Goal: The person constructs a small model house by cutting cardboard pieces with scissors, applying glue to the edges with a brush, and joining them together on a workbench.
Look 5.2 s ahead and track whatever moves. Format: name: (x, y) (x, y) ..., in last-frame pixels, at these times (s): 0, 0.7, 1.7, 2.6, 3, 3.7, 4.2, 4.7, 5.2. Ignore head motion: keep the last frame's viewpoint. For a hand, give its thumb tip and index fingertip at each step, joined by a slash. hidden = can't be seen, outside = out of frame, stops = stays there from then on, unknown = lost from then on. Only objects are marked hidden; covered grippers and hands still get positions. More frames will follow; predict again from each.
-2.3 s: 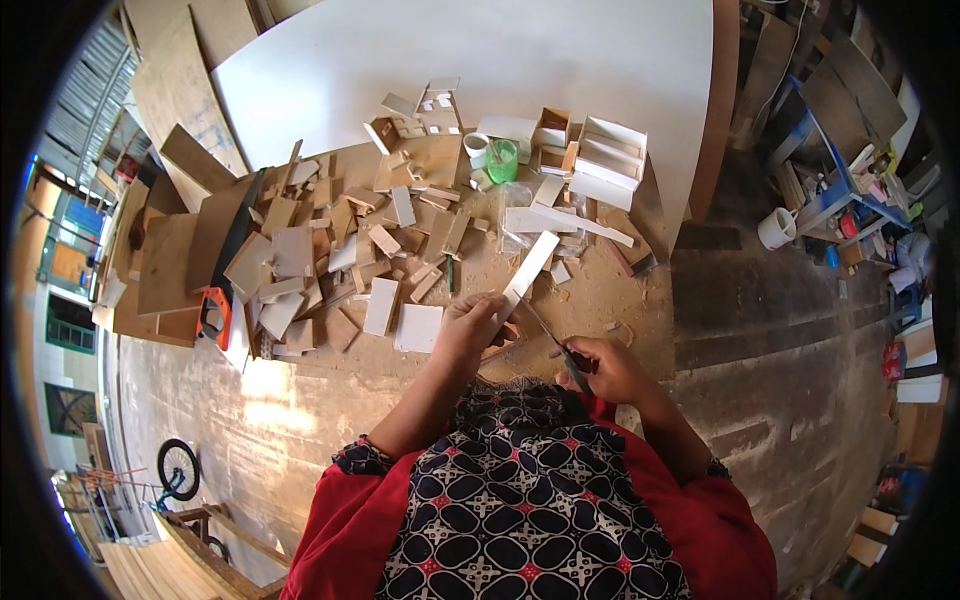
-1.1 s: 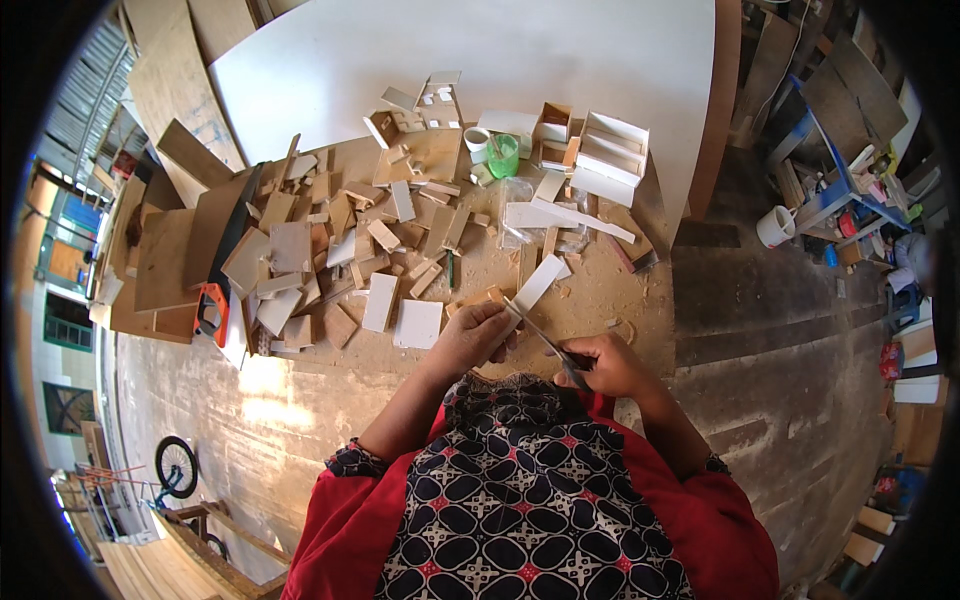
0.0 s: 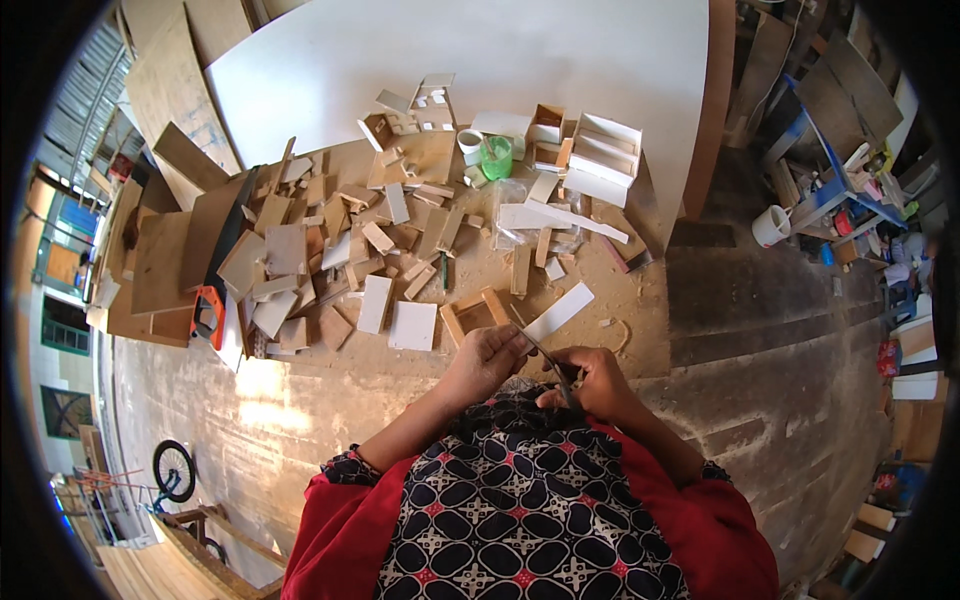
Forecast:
black-handled scissors: (555, 369) (554, 357) (548, 334) (543, 320) (536, 320) (535, 294) (570, 303) (576, 314) (576, 314)
white cardboard strip: (558, 313) (563, 297) (556, 283) (552, 275) (543, 274) (513, 245) stops
short cream cardboard strip: hidden hidden hidden hidden hidden hidden (458, 288) (513, 314) (496, 313)
left hand: (524, 338)/(524, 355) (527, 325)/(537, 327) (526, 305)/(530, 322) (524, 296)/(526, 314) (517, 292)/(517, 312) (485, 262)/(493, 279) (459, 289)/(465, 294) (518, 319)/(515, 319) (493, 320)/(499, 316)
right hand: (537, 404)/(546, 365) (530, 383)/(538, 346) (529, 358)/(546, 336) (525, 342)/(542, 328) (517, 337)/(532, 324) (520, 316)/(541, 289) (586, 324)/(591, 296) (521, 314)/(525, 312) (524, 243)/(530, 240)

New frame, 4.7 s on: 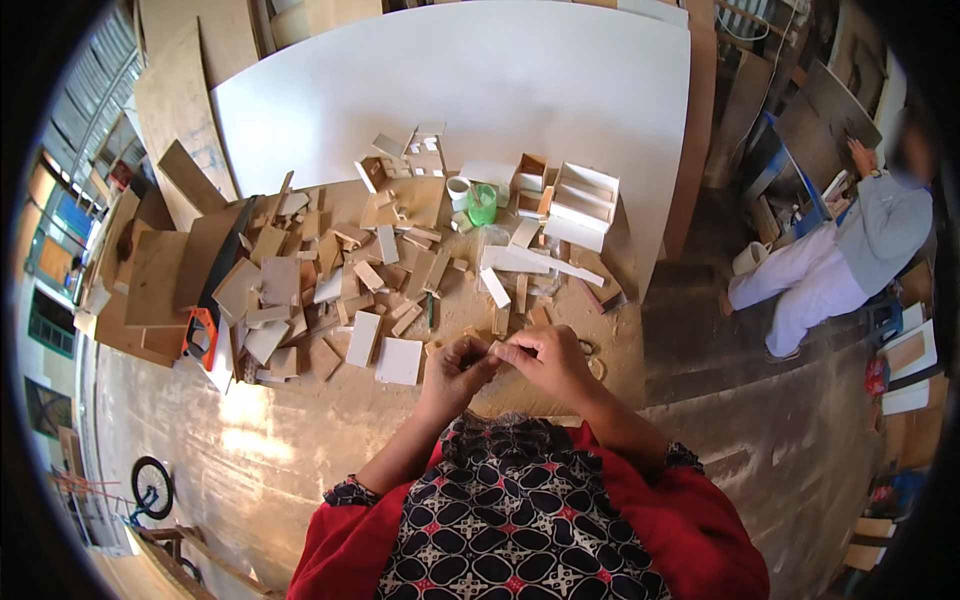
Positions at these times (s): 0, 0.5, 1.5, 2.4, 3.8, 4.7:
short cream cardboard strip: (492, 351) (476, 350) (386, 336) (434, 354) (435, 345) (449, 354)
wooden glue brush: hidden hidden (475, 187) (476, 306) (487, 329) (448, 340)
left hand: (497, 356)/(494, 356) (474, 356)/(479, 353) (383, 345)/(391, 344) (417, 361)/(410, 355) (432, 352)/(402, 325) (448, 368)/(385, 295)
right hand: (499, 351)/(503, 349) (504, 285)/(509, 283) (483, 190)/(486, 184) (506, 287)/(506, 277) (517, 328)/(515, 320) (470, 332)/(468, 324)

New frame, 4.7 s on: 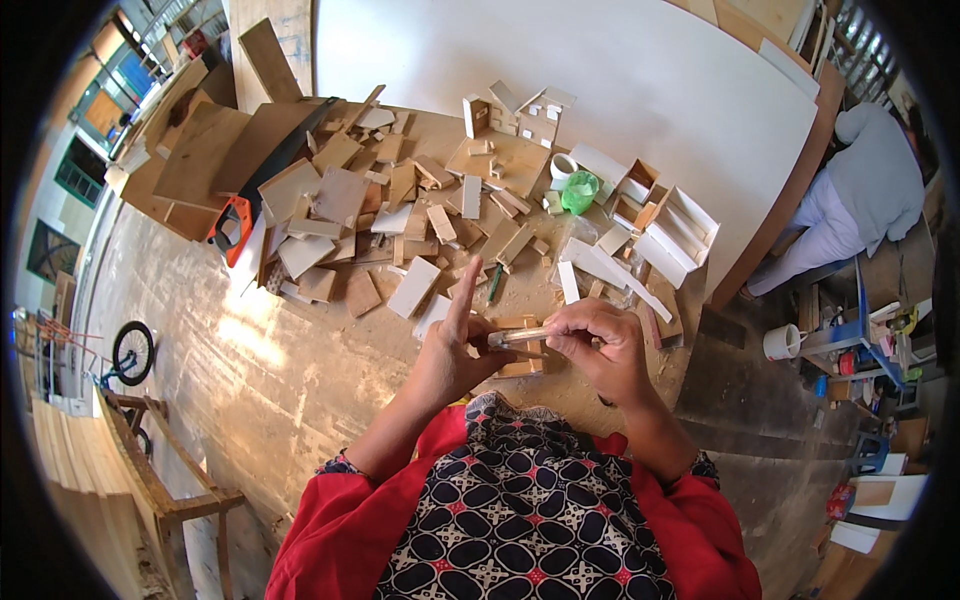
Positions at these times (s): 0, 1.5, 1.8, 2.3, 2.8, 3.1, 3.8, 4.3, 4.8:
short cream cardboard strip: (513, 345) (485, 306) (502, 316) (504, 318) (506, 316) stops
left hand: (504, 357)/(467, 259) (491, 315)/(462, 285) (466, 308)/(449, 281) (481, 325)/(486, 310) (478, 331)/(484, 312) (480, 331)/(487, 313) (483, 332)/(485, 314) (480, 331)/(486, 312) (443, 339)/(447, 316)
right hand: (550, 335)/(553, 326) (513, 319)/(510, 295) (525, 324)/(521, 306) (523, 324)/(521, 309) (537, 313)/(534, 306) (537, 317)/(536, 310) (536, 320)/(537, 315) (536, 319)/(536, 312) (573, 305)/(583, 294)

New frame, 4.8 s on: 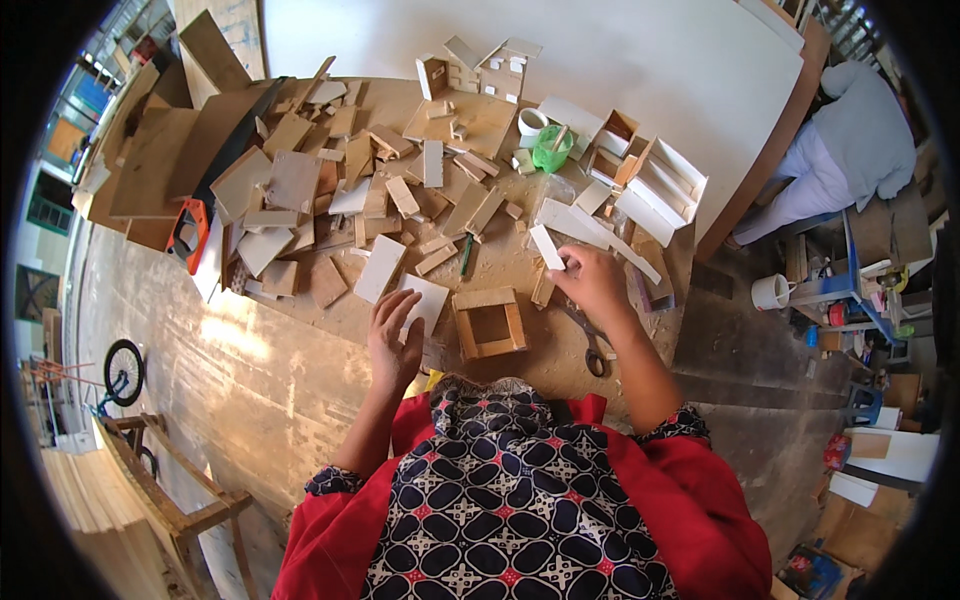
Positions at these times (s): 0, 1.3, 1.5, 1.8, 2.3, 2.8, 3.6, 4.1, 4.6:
white cardboard strip: (546, 247) (480, 286) (477, 287) (479, 273) (482, 294) (421, 275) (393, 291) stops
left hand: (418, 320)/(420, 295) (459, 294)/(461, 298) (452, 289)/(457, 296) (434, 278)/(450, 279) (458, 304)/(456, 287) (397, 287)/(395, 275) (374, 302)/(372, 292) stops
right hand: (555, 271)/(565, 258) (516, 283)/(513, 285) (513, 281)/(512, 293) (515, 270)/(512, 270) (514, 286)/(508, 275) (502, 297)/(500, 282) (503, 298)/(498, 284) (510, 281)/(504, 280) (502, 283)/(498, 280)

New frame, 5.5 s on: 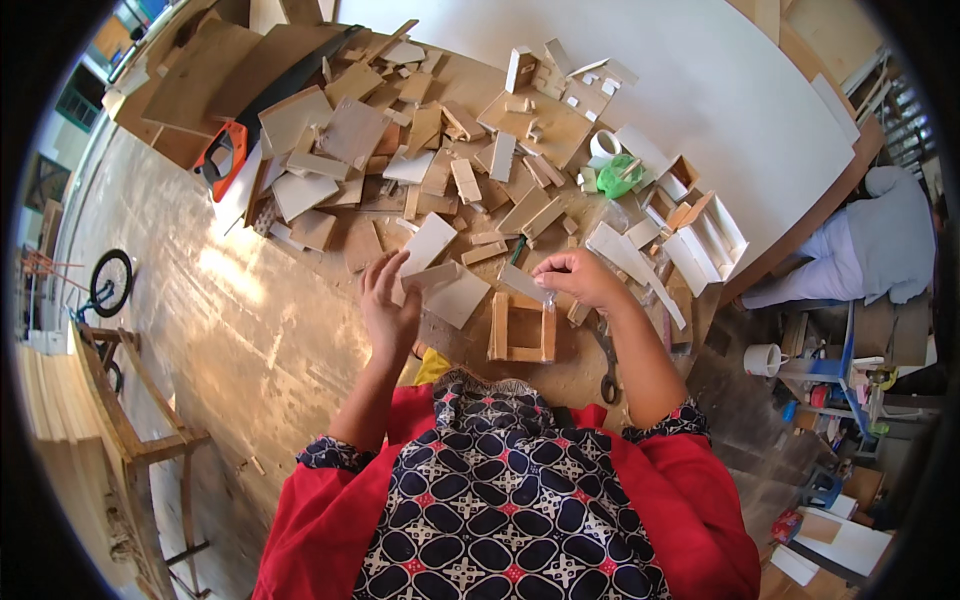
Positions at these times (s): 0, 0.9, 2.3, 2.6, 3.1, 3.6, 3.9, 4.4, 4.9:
short cream cardboard strip: (525, 283) (506, 280) (514, 305) (486, 291) (458, 283) (463, 273) (464, 272) (471, 265) (480, 268)
wooden glue brush: hidden hidden hidden (626, 168) (627, 168) (630, 176) (633, 169) (540, 279) (549, 291)
left hand: (417, 281)/(407, 257) (482, 274)/(495, 256) (516, 294)/(508, 292) (486, 279)/(479, 281) (442, 276)/(437, 274) (446, 268)/(440, 266) (447, 266)/(440, 264) (458, 260)/(452, 261) (471, 266)/(464, 267)
right hand: (536, 283)/(532, 279) (552, 323)/(537, 285) (597, 283)/(581, 249) (637, 198)/(640, 168) (633, 171)/(637, 151) (634, 175)/(640, 165) (648, 166)/(651, 160) (573, 275)/(577, 260) (578, 294)/(583, 280)

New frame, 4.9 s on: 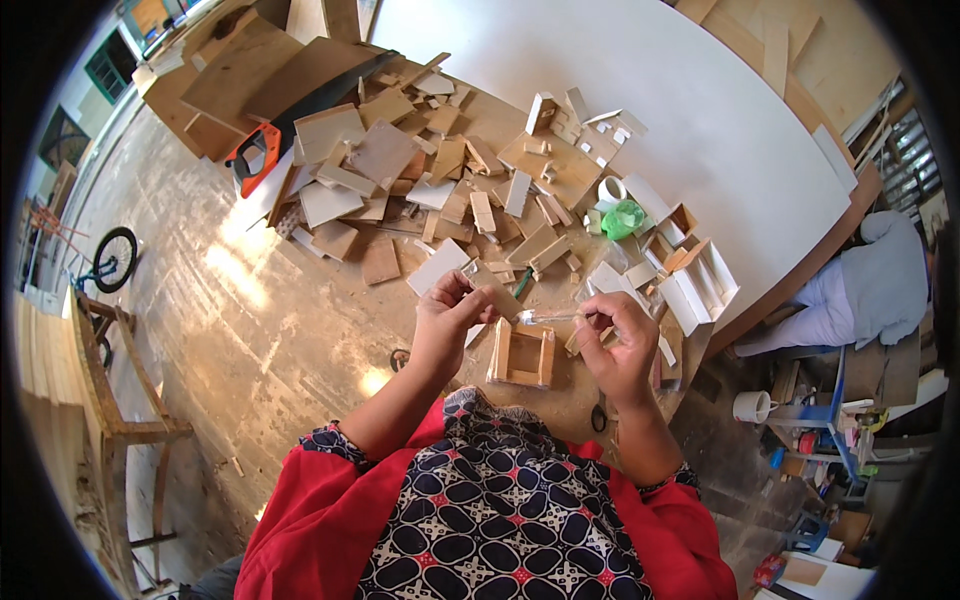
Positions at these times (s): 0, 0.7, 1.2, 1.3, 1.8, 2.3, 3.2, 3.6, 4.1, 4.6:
short cream cardboard strip: (494, 291) (497, 295) (512, 309) (512, 314) (529, 321) (528, 330) (527, 331) stops
wooden glue brush: (554, 316) (644, 213) (632, 210) stops
left hand: (484, 289)/(478, 289) (487, 294)/(480, 295) (504, 311)/(506, 302) (506, 318)/(510, 308) (474, 316)/(478, 292) (498, 334)/(502, 309) (499, 336)/(507, 317) (496, 333)/(503, 315) (495, 333)/(502, 314) (457, 322)/(461, 291)
right hand: (580, 321)/(585, 308) (653, 218)/(657, 208) (544, 292)/(526, 284) (532, 321)/(513, 309) (536, 336)/(538, 315) (535, 344)/(536, 320) (551, 344)/(553, 328) (550, 343)/(552, 330) (547, 341)/(550, 329) (589, 325)/(595, 304)

